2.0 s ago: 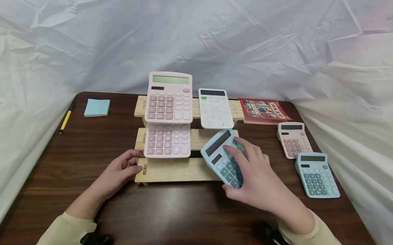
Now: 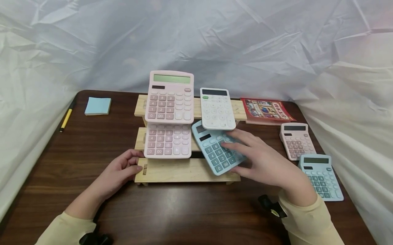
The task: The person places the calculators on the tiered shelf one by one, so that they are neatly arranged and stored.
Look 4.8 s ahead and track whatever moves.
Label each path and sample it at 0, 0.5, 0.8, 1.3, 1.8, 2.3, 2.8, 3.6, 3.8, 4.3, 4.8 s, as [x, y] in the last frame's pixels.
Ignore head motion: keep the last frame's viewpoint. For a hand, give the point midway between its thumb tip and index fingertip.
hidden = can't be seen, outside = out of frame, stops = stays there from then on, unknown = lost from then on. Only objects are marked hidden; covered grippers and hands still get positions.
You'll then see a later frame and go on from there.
light blue calculator: [219, 146] [215, 141] [213, 139] [213, 137] stops
right hand: [229, 160] [217, 156] [213, 153] [212, 151] [214, 151] [218, 151] [219, 148] [221, 148] [234, 142] [293, 124] [298, 138]

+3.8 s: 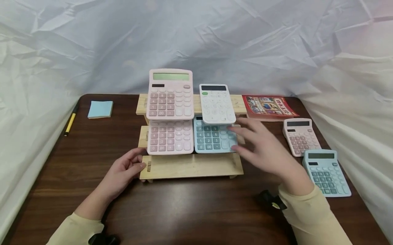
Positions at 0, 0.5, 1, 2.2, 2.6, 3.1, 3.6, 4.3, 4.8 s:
pink calculator: [302, 137] [302, 137] [303, 135] [284, 128] [276, 142] [273, 159] [266, 180] [231, 186] [208, 182]
right hand: [234, 138] [294, 120] [301, 134] [281, 125] [273, 138] [268, 157] [261, 184] [229, 190] [204, 187]

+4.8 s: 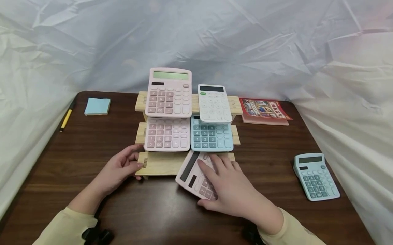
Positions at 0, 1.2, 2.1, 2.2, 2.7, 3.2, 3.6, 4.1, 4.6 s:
pink calculator: [203, 178] [178, 173] [178, 174] [178, 174] [175, 174] [175, 174] [174, 173] [173, 171] [171, 168]
right hand: [199, 184] [175, 177] [185, 183] [186, 183] [185, 181] [185, 179] [183, 179] [180, 179] [179, 179]

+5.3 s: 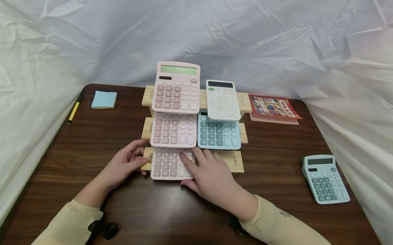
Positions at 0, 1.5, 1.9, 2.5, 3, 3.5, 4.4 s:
light blue calculator: [326, 179] [326, 179] [326, 179] [326, 179] [326, 179] [325, 180] [310, 176]
right hand: [181, 170] [187, 164] [187, 165] [232, 171] [299, 160] [323, 164] [307, 162]

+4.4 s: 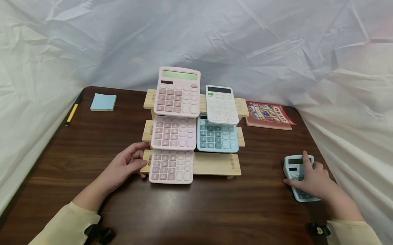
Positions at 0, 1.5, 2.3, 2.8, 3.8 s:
light blue calculator: [304, 178] [242, 187] [228, 177] [222, 175] [217, 165]
right hand: [300, 165] [235, 180] [221, 175] [215, 177] [217, 175]

